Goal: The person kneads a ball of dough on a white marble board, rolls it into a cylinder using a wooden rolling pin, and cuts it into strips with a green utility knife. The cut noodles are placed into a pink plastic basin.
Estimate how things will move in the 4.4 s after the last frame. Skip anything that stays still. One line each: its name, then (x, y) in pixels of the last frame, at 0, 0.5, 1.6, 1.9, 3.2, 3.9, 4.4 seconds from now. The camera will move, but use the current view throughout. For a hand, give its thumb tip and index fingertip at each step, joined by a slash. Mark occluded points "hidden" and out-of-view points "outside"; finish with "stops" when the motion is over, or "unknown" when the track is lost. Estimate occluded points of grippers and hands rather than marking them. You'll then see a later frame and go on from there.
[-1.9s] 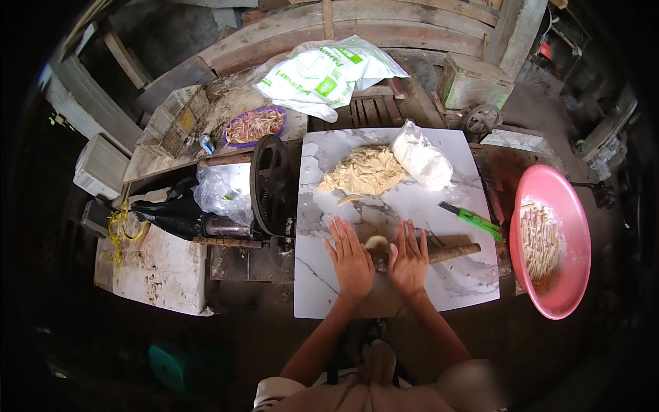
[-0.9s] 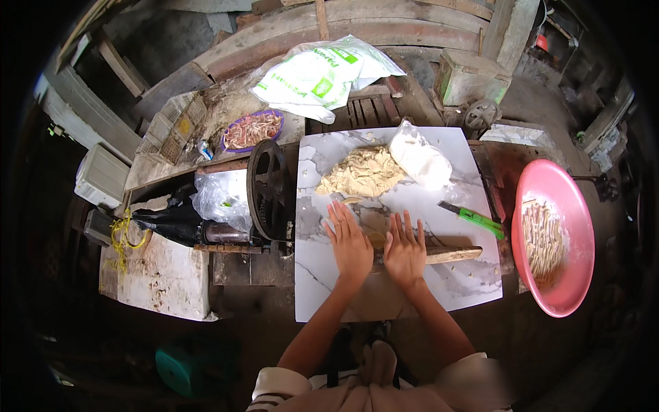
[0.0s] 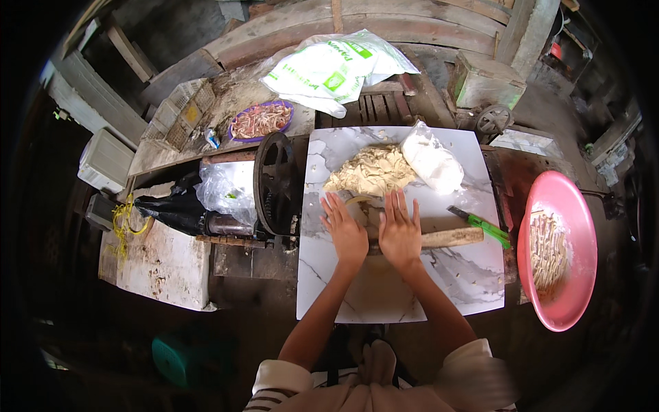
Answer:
wooden rolling pin: (420, 242) (421, 261) (424, 271) (421, 264) (425, 252) (434, 248) (452, 234)
left hand: (354, 222)/(333, 196) (361, 259)/(340, 229) (373, 268)/(377, 255) (370, 251)/(374, 244) (369, 230)/(372, 225) (368, 238)/(367, 226) (368, 228)/(365, 217)
right hand: (383, 216)/(391, 194) (385, 258)/(393, 233) (401, 280)/(402, 259) (397, 271)/(400, 251) (397, 235)/(404, 231) (414, 253)/(421, 233) (414, 229)/(420, 208)

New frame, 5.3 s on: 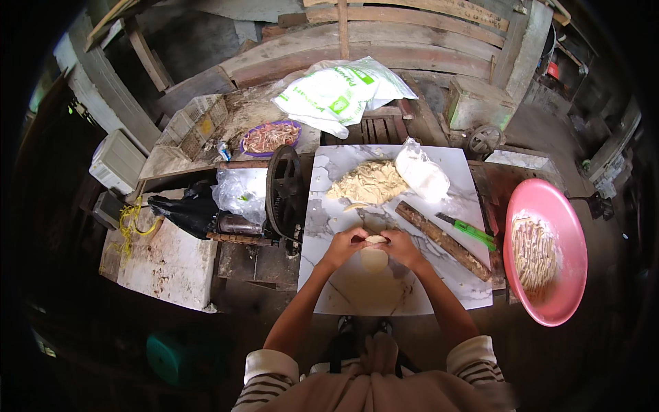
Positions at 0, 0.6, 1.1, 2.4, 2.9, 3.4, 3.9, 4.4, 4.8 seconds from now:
wooden rolling pin: (443, 239) (443, 239) (443, 239) (443, 239) (443, 239) (443, 239) (445, 240) (404, 254) (410, 250)
small flattened dough piece: (375, 252) (383, 228) (376, 251) (377, 249) (380, 250) (382, 250) (381, 250) (377, 252) (376, 247)
left hand: (369, 244)/(366, 238) (375, 231)/(372, 224) (361, 259)/(369, 253) (376, 268)/(384, 254) (375, 262)/(376, 238) (380, 269)/(379, 242) (389, 276)/(383, 242) (352, 232)/(354, 236) (363, 233)/(363, 232)
right hand: (375, 245)/(380, 238) (388, 229)/(389, 222) (390, 270)/(380, 261) (402, 253)/(394, 237) (397, 259)/(388, 242) (386, 267)/(382, 249) (426, 236)/(437, 218) (387, 262)/(388, 243) (388, 227)/(394, 231)

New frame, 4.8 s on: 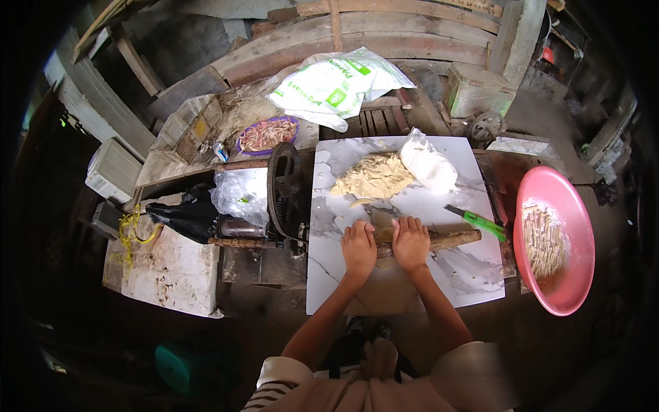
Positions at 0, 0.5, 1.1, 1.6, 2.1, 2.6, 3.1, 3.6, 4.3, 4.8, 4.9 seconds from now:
left hand: (370, 230)/(369, 229) (364, 231)/(361, 217) (367, 231)/(350, 207) (368, 213)/(349, 187) (368, 219)/(350, 193) (374, 257)/(357, 228) (372, 201)/(356, 175) (370, 216)/(352, 194) (377, 244)/(379, 236) (376, 235)/(378, 228) (376, 241)/(378, 233)
right hand: (395, 222)/(402, 225) (393, 224)/(399, 216) (394, 226)/(404, 207) (390, 206)/(399, 187) (391, 213)/(397, 195) (396, 253)/(400, 231) (396, 201)/(403, 185) (395, 220)/(401, 199) (401, 257)/(402, 235) (404, 245)/(405, 230) (402, 244)/(405, 234)

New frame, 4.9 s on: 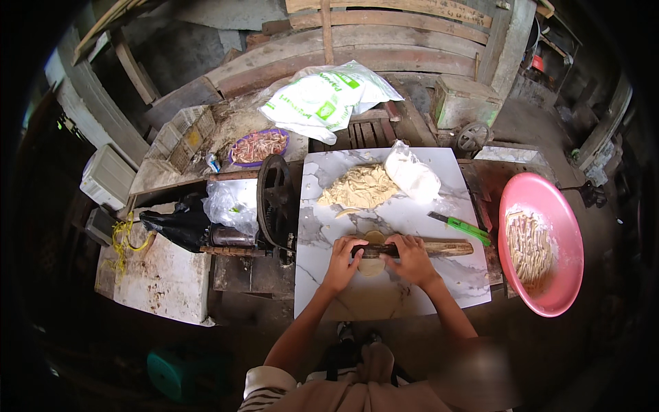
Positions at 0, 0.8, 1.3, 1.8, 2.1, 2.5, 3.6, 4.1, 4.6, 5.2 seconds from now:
wooden rolling pin: (411, 249) (413, 245) (412, 238) (413, 254) (411, 248) (411, 237) (412, 233) (411, 236) (411, 239) (411, 247)
left hand: (363, 248)/(365, 241) (357, 220)/(354, 214) (362, 203)/(357, 202) (367, 240)/(364, 241) (362, 230)/(360, 229) (359, 210)/(356, 204) (357, 209)/(355, 200) (356, 220)/(352, 210) (355, 221)/(351, 211) (359, 232)/(359, 225)
right hand: (388, 251)/(392, 241) (385, 218)/(392, 219) (385, 202)/(391, 208) (383, 245)/(392, 245) (385, 229)/(393, 233) (387, 203)/(392, 209) (382, 211)/(389, 203) (379, 218)/(386, 209) (379, 220)/(385, 209) (381, 234)/(388, 224)

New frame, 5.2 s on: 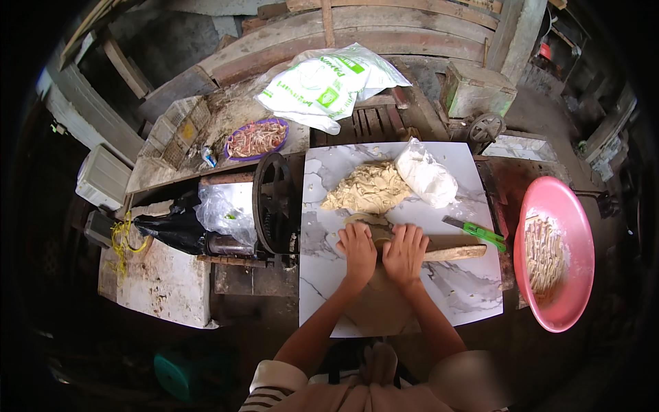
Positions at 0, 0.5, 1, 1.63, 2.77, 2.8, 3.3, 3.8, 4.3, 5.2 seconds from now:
wooden rolling pin: (422, 255) (424, 267) (423, 252) (420, 273) (427, 257) (427, 258) (427, 257) (428, 270) (425, 281) (422, 263)
left hand: (367, 237)/(366, 231) (370, 257)/(372, 247) (374, 228)/(373, 220) (371, 270)/(365, 264) (370, 219)/(364, 217) (370, 226)/(364, 223) (371, 232)/(369, 221) (376, 254)/(361, 232) (380, 268)/(359, 245) (379, 241)/(360, 219)
right hand: (391, 241)/(398, 230) (394, 258)/(401, 238) (394, 229)/(403, 209) (397, 284)/(399, 265) (391, 221)/(399, 216) (391, 226)/(399, 219) (388, 225)/(396, 208) (385, 255)/(394, 233) (385, 269)/(398, 247) (385, 244)/(389, 232)

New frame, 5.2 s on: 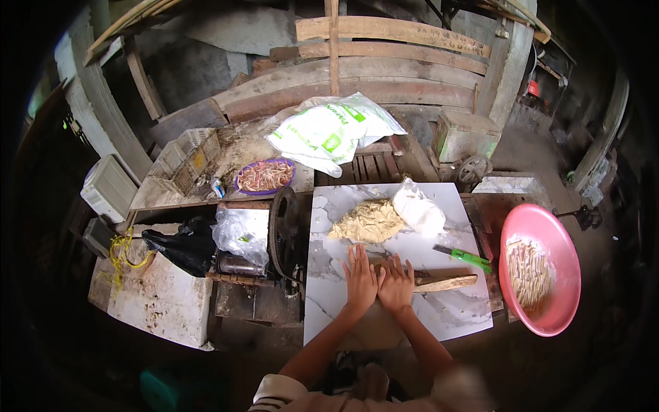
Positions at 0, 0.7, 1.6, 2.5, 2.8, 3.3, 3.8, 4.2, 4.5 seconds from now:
wooden rolling pin: (416, 286) (414, 280) (411, 290) (409, 289) (406, 275) (406, 282) (411, 293) (413, 294) (411, 286)
small flattened dough piece: (379, 276) hidden (379, 283) (373, 290) (377, 292) (370, 290) (370, 291) (381, 284) (379, 283)
left hand: (378, 268)/(361, 248) (369, 262)/(355, 247) (355, 286)/(357, 296) (356, 280)/(351, 280) (349, 249)/(344, 250) (355, 276)/(352, 270) (359, 285)/(355, 274) (369, 302)/(368, 295) (359, 293)/(358, 285)
right hand: (382, 271)/(386, 260) (373, 265)/(380, 248) (391, 303)/(391, 286) (375, 278)/(379, 258) (367, 248)/(375, 230) (370, 270)/(374, 252) (370, 291)/(376, 269) (393, 310)/(392, 291) (389, 292)/(390, 279)

